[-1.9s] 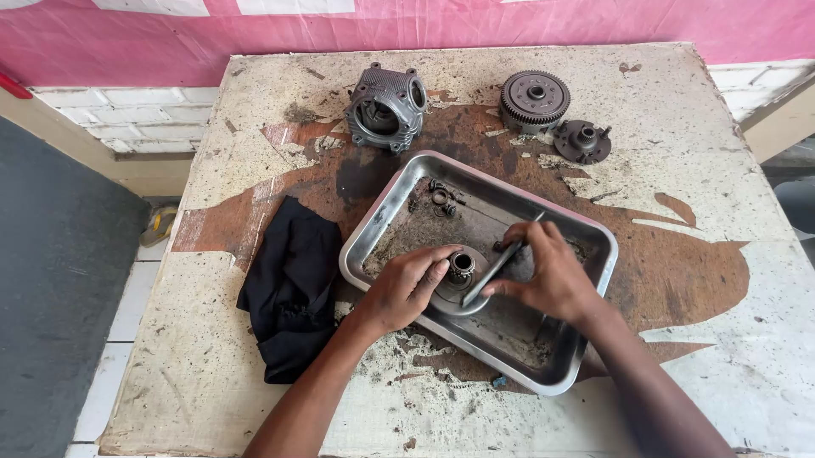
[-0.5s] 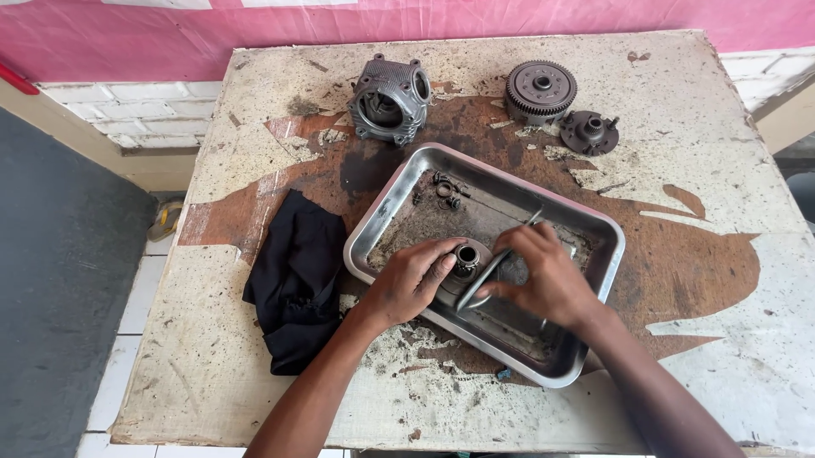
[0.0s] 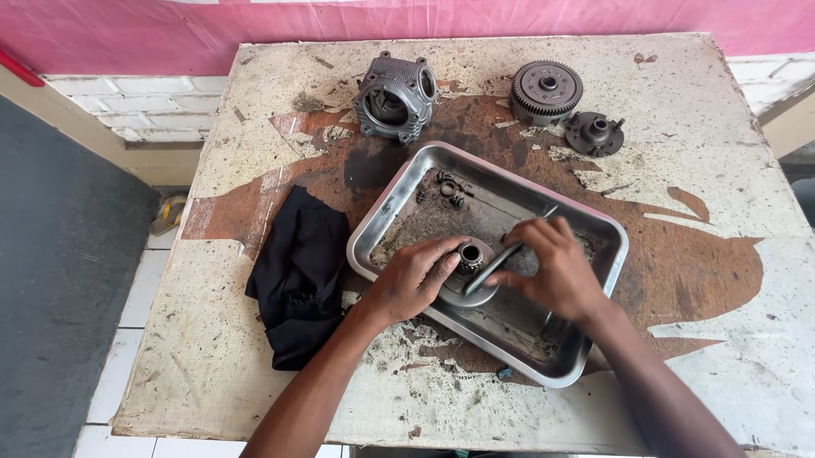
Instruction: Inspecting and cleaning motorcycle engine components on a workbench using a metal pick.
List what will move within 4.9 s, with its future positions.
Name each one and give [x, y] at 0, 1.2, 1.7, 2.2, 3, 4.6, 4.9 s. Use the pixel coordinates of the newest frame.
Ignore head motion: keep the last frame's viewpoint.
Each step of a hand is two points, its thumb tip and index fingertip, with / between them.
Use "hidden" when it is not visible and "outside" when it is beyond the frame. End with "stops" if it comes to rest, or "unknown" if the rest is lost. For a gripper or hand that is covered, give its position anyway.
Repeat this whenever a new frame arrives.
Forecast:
left hand: [454, 256]/[467, 240] [457, 257]/[468, 239] [456, 257]/[469, 240] [455, 256]/[468, 239] [456, 257]/[469, 240] [459, 451]/outside outside
right hand: [488, 277]/[505, 246] [491, 276]/[508, 245] [485, 287]/[504, 253] [477, 294]/[491, 260] [496, 273]/[514, 241] [485, 293]/[497, 257] [484, 291]/[499, 260]

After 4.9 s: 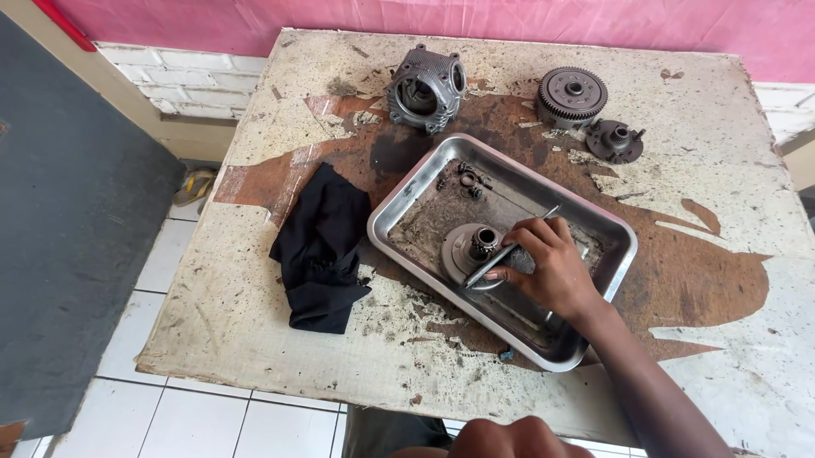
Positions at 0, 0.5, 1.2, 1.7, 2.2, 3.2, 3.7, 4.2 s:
long metal pick: [511, 248] [511, 248] [541, 231] [530, 236] [536, 234] [523, 241] [513, 248] [516, 250]
left hand: [490, 420]/[492, 452] [526, 420]/outside [466, 214]/[469, 214] [473, 239]/[478, 227] [476, 241]/[479, 227] [478, 243]/[478, 228] [476, 240]/[474, 224] [479, 244]/[469, 223]
right hand: [490, 274]/[507, 247] [490, 276]/[506, 248] [513, 259]/[532, 228] [504, 265]/[521, 234] [507, 259]/[526, 231] [498, 265]/[511, 238] [491, 279]/[499, 249] [496, 274]/[502, 249]

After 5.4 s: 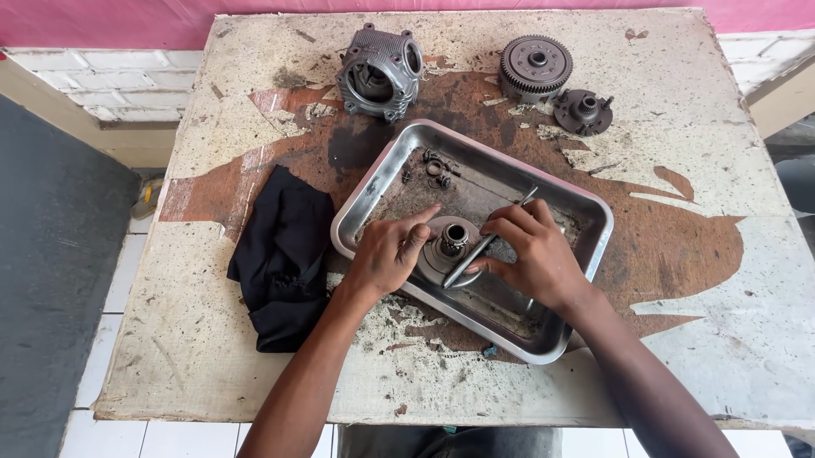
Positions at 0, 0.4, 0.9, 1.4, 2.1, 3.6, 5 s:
long metal pick: [489, 238] [488, 239] [489, 237] [481, 244] [507, 221] [487, 236] [478, 244]
left hand: [426, 224]/[439, 208] [435, 232]/[446, 209] [430, 224]/[437, 218] [454, 241]/[440, 224] [445, 237]/[443, 225] [446, 249]/[458, 215] [448, 246]/[466, 223]
right hand: [470, 268]/[484, 233] [470, 268]/[483, 236] [469, 267]/[480, 238] [465, 270]/[468, 243] [481, 250]/[498, 217] [466, 263]/[478, 232] [461, 269]/[473, 240]

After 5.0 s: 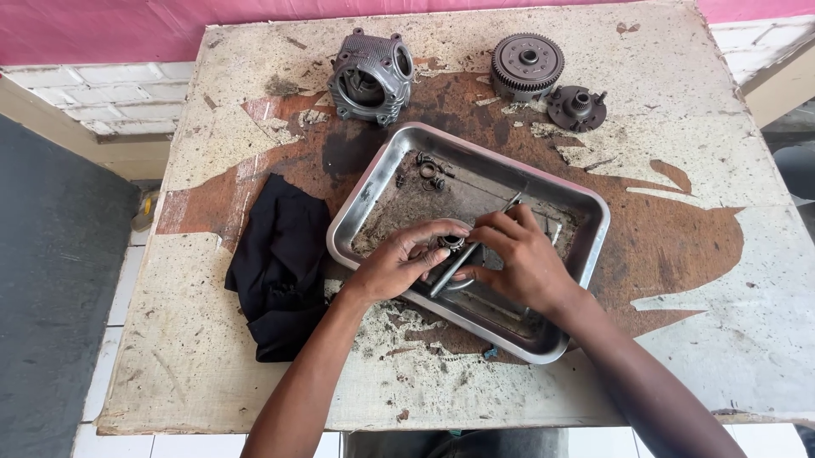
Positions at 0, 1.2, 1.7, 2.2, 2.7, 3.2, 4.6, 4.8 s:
long metal pick: [475, 246] [497, 227] [494, 230] [498, 226] [488, 238] [474, 249] [486, 237] [486, 238]
right hand: [459, 271]/[471, 242] [472, 258]/[486, 225] [472, 261]/[484, 229] [475, 258]/[488, 225] [468, 267]/[479, 234] [456, 278]/[467, 245] [466, 267]/[480, 235] [465, 269]/[480, 237]

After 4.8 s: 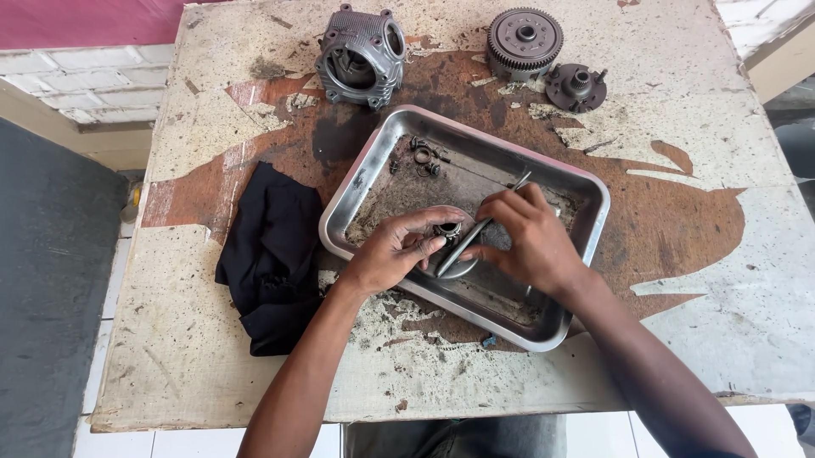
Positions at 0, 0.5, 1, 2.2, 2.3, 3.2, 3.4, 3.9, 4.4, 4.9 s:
long metal pick: [483, 225] [472, 234] [471, 233] [489, 219] [472, 234] [476, 232] [495, 211] [498, 211] [503, 206] [509, 202]
left hand: [441, 241]/[460, 212] [442, 240]/[459, 214] [440, 240]/[459, 214] [443, 240]/[461, 216] [443, 241]/[459, 216] [426, 218]/[438, 215] [420, 214]/[434, 211] [422, 219]/[435, 214] [443, 233]/[449, 207] [444, 233]/[450, 206]
right hand: [462, 257]/[477, 224] [455, 265]/[467, 232] [453, 265]/[465, 229] [466, 253]/[480, 218] [457, 263]/[469, 230] [459, 265]/[467, 230] [474, 240]/[486, 208] [473, 243]/[488, 206] [480, 235]/[496, 202] [483, 232]/[498, 200]

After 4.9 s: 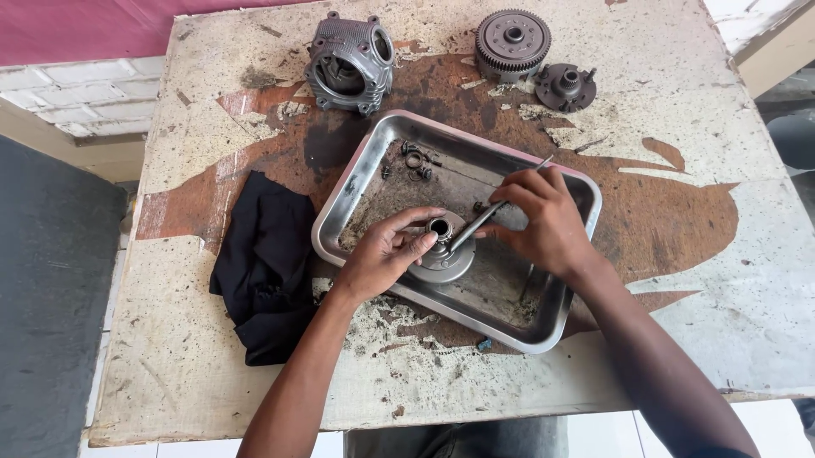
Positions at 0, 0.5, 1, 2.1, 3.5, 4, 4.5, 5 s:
long metal pick: [499, 205] [515, 196] [510, 225] [488, 216] [475, 232] [469, 236] [472, 229] [476, 227]
left hand: [434, 238]/[440, 211] [435, 252]/[435, 215] [455, 258]/[456, 222] [440, 247]/[441, 216] [437, 248]/[440, 216] [436, 247]/[439, 214] [434, 246]/[436, 215] [419, 231]/[436, 216]
right hand: [474, 236]/[488, 204] [502, 218]/[511, 188] [486, 264]/[495, 232] [456, 263]/[465, 225] [446, 284]/[465, 236] [441, 283]/[456, 244] [444, 276]/[458, 236] [445, 277]/[459, 238]

